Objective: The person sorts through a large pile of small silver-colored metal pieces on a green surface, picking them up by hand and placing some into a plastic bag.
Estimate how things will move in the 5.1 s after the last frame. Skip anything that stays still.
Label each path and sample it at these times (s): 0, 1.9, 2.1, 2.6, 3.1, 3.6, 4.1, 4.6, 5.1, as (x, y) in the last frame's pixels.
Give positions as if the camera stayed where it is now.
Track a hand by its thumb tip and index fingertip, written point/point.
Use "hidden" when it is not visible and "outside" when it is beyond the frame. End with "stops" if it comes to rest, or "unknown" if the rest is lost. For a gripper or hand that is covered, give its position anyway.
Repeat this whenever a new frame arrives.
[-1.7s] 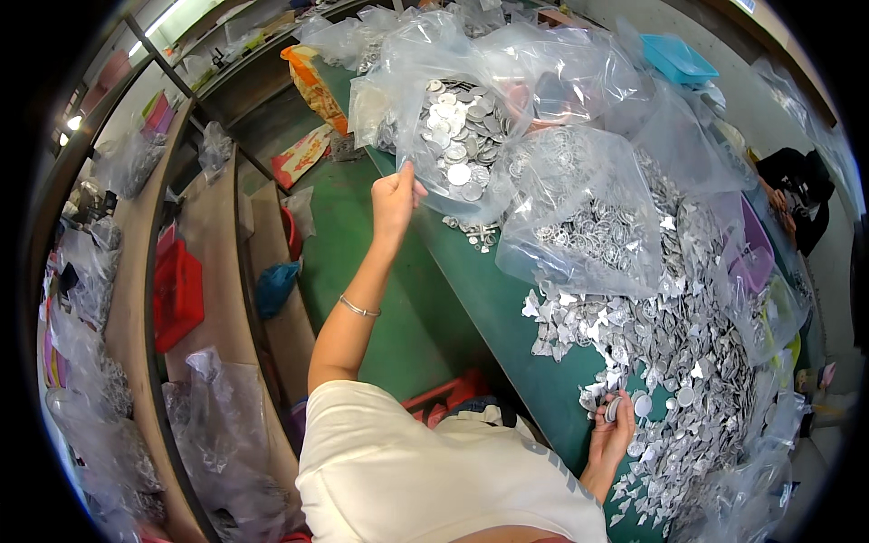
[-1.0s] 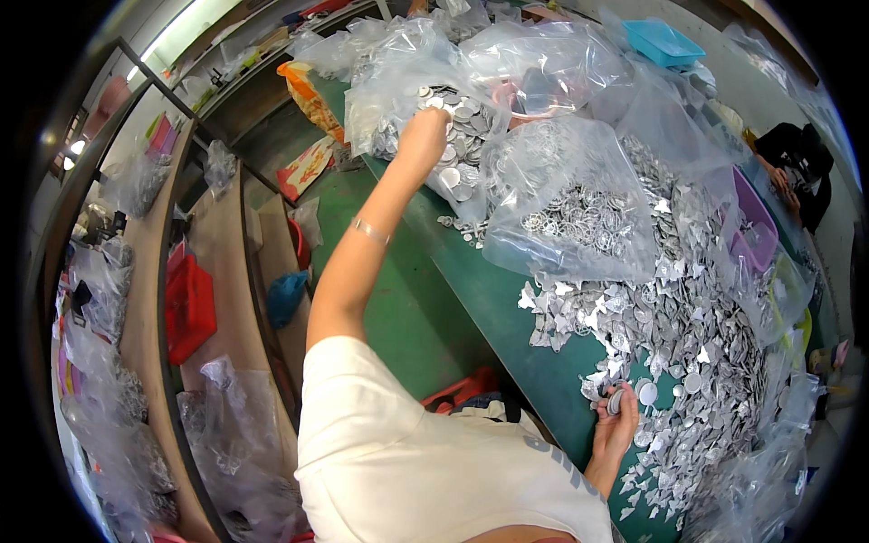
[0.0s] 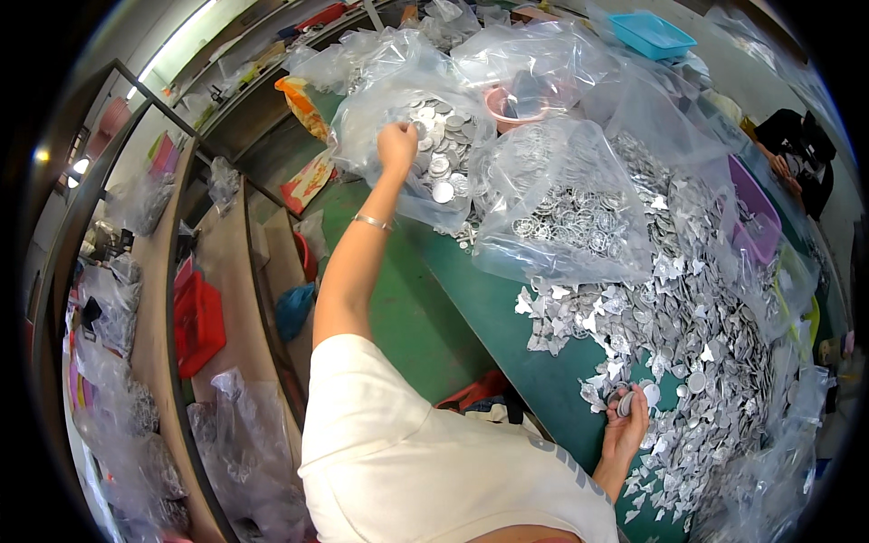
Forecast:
clear plastic bag of shiny discs: (418, 147) (453, 131) stops
stack of gray metal discs: (626, 403) (672, 429) (659, 433) (720, 425) hidden hidden hidden hidden hidden
handful of gray metal discs: hidden hidden hidden hidden hidden (644, 370) (619, 376) (611, 399) (593, 377)
round metal disc: hidden (617, 439) (617, 439) (617, 439) (617, 439) (617, 439) (632, 439) (635, 396) (634, 410)
left hand: (416, 131)/(410, 131) (657, 419)/(673, 408) (647, 433)/(662, 417) (629, 413)/(639, 405) (626, 395)/(644, 382) (644, 371)/(653, 366) (624, 377)/(633, 374) (605, 407)/(620, 393) (602, 367)/(602, 367)
right hand: (638, 395)/(634, 383) (672, 436)/(684, 418) (663, 437)/(669, 422) (730, 424)/(730, 412) (688, 429)/(695, 418) (640, 447)/(661, 434) (630, 441)/(637, 443) (625, 400)/(641, 383) (623, 414)/(644, 395)

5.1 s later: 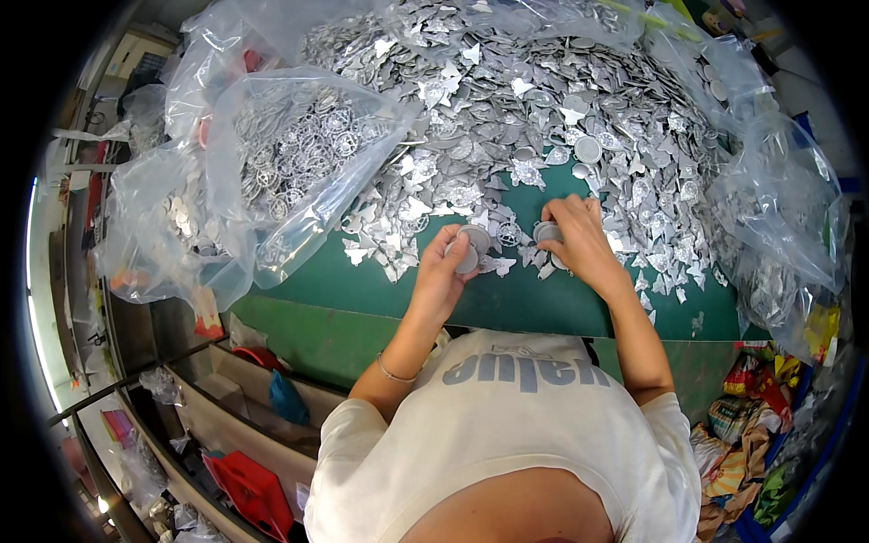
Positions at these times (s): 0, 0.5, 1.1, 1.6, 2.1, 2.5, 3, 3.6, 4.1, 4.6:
handful of gray metal discs: (470, 250) (496, 269) (545, 242) (539, 235) (540, 275) (531, 276) (495, 309) (465, 319) (465, 312) (487, 309)
round metal disc: (588, 149) (582, 146) (548, 238) hidden hidden hidden hidden hidden hidden hidden
left hand: (467, 234)/(471, 231) (500, 238)/(516, 237) (534, 200)/(563, 205) (551, 211)/(556, 188) (550, 248)/(562, 239) (544, 250)/(556, 244) (510, 294)/(523, 275) (480, 292)/(490, 280) (479, 287)/(488, 268) (504, 282)/(512, 274)
right hand: (544, 245)/(543, 212) (579, 154)/(586, 141) (557, 206)/(557, 196) (574, 117)/(590, 126) (577, 149)/(580, 148) (540, 110)/(551, 100) (516, 246)/(517, 218) (564, 257)/(545, 235) (586, 258)/(592, 240) (572, 250)/(604, 218)

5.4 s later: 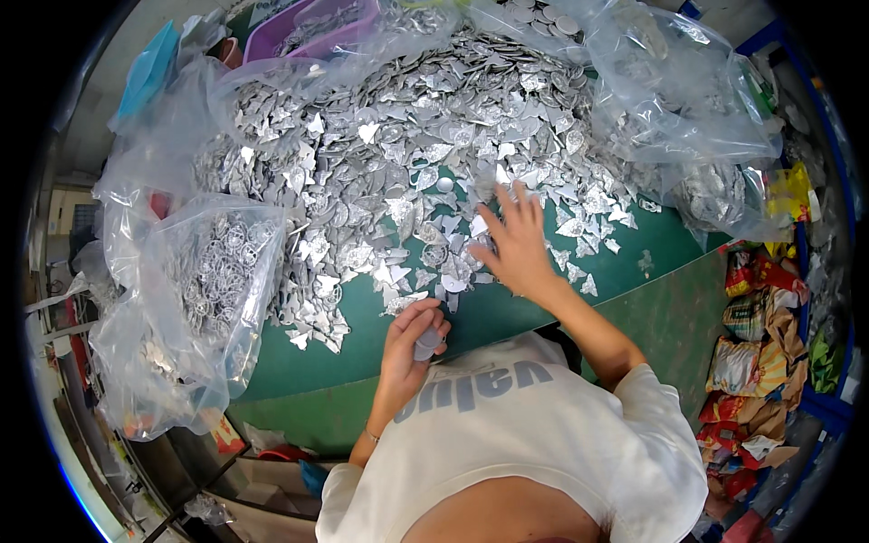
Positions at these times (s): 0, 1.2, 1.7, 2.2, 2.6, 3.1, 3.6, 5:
handful of gray metal discs: (426, 342) (449, 324) (469, 280) (442, 145) (447, 147) hidden hidden hidden
gray metal disc: hidden (526, 226) (534, 183) (541, 140) (523, 162) (523, 178) (533, 196) hidden
left hand: (429, 313)/(436, 302) (452, 295)/(462, 279) (479, 270)/(486, 253) (444, 150)/(447, 126) (449, 153)/(444, 129) (449, 151)/(448, 125) (451, 142)/(452, 125) (483, 215)/(474, 180)
right hand: (473, 247)/(481, 208) (525, 231)/(528, 223) (539, 143)/(549, 140) (537, 137)/(540, 132) (523, 151)/(514, 146) (524, 167)/(514, 161) (534, 181)/(523, 176) (493, 205)/(475, 186)

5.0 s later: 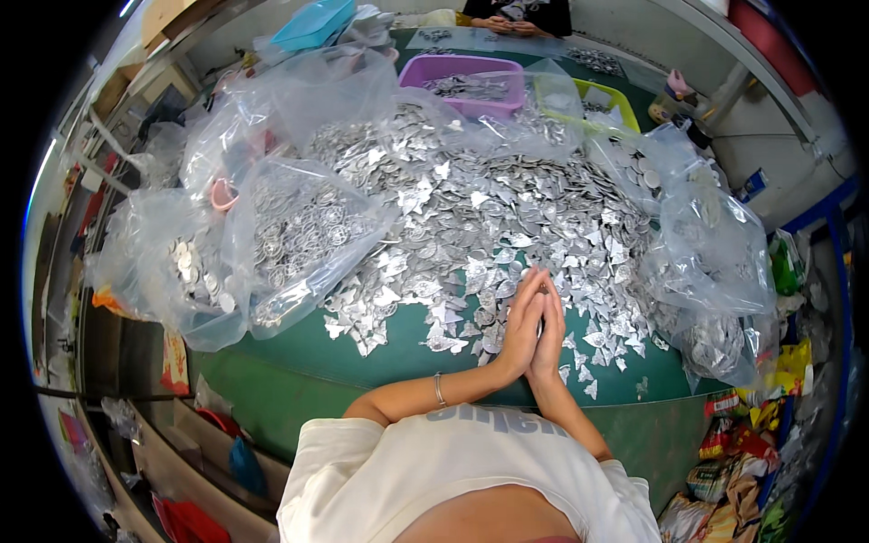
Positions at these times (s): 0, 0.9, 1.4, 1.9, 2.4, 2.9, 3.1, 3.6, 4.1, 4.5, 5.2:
small round metal piece: hidden hidden hidden hidden hidden (505, 311) (450, 325) (135, 310) hidden hidden hidden
left hand: (541, 300)/(545, 272) (471, 292)/(479, 277) (472, 336)/(487, 320) (461, 340)/(473, 328) (470, 306)/(477, 290) (493, 305)/(509, 301) (435, 310)/(455, 306) (141, 302)/(132, 291) (107, 218)/(117, 220) (104, 191)/(105, 177) (456, 341)/(463, 309)
right hand: (550, 297)/(540, 278) (621, 192)/(624, 181) (519, 341)/(517, 313) (524, 280)/(527, 275) (523, 271)/(525, 261) (503, 312)/(502, 301) (483, 311)/(482, 302) (466, 338)/(464, 335) (463, 344)/(461, 341) (507, 313)/(505, 317) (502, 288)/(509, 276)

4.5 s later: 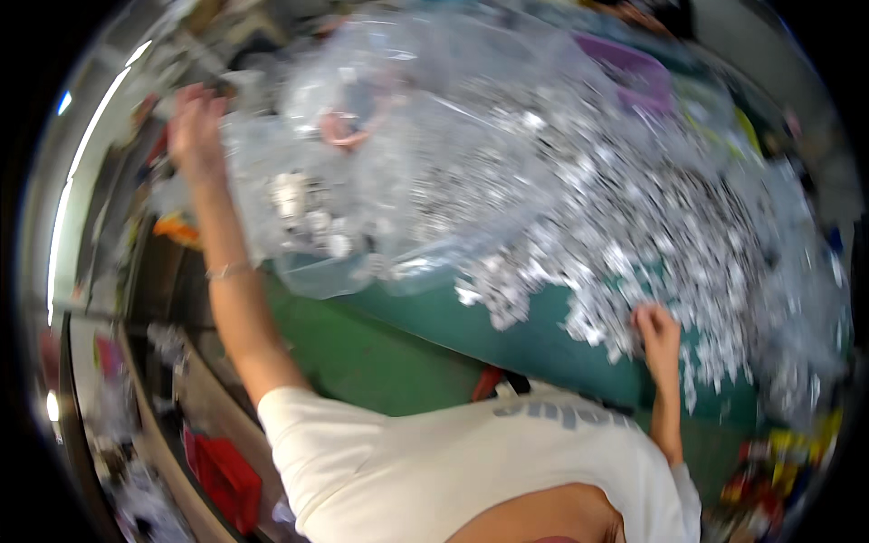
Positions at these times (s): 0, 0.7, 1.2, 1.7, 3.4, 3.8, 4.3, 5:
bunch of small metal pieces: hidden hidden (680, 272) (673, 307) (666, 320) stops
left hand: (183, 116)/(184, 102) (590, 332)/(604, 301) (622, 284)/(629, 265) (634, 238)/(637, 234) (606, 291)/(622, 281) (620, 244)/(638, 234) (621, 229)/(634, 226) (620, 234)/(627, 232)
right hand: (639, 312)/(635, 315) (630, 284)/(639, 273) (687, 270)/(682, 264) (679, 288)/(678, 279) (675, 291)/(669, 287) stops

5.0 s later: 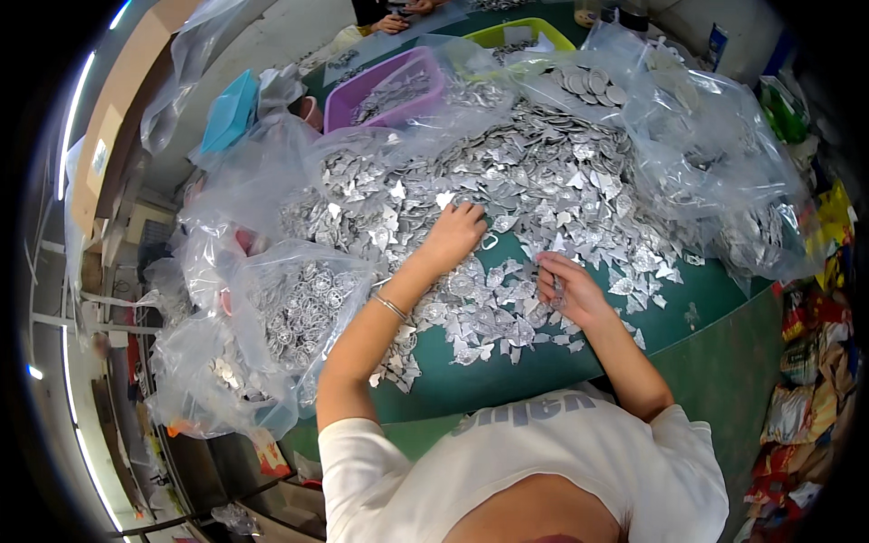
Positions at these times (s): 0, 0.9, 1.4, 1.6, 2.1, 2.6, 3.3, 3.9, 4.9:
bunch of small metal pieces: (557, 289) (567, 289) (643, 297) (678, 298) (812, 236) hidden hidden hidden hidden
left hand: (474, 236)/(480, 228) (547, 305)/(557, 281) (503, 326)/(510, 307) (493, 324)/(499, 307) (485, 318)/(492, 304) (482, 320)/(488, 307) (485, 315)/(493, 305) (479, 311)/(481, 298) (469, 351)/(463, 328)
right hand: (547, 261)/(539, 258) (572, 246)/(565, 245) (657, 267)/(640, 252) (699, 271)/(689, 251) (834, 226)/(832, 218) (744, 109)/(749, 116) (763, 126)/(767, 129) (786, 150)/(790, 152) (500, 329)/(483, 313)

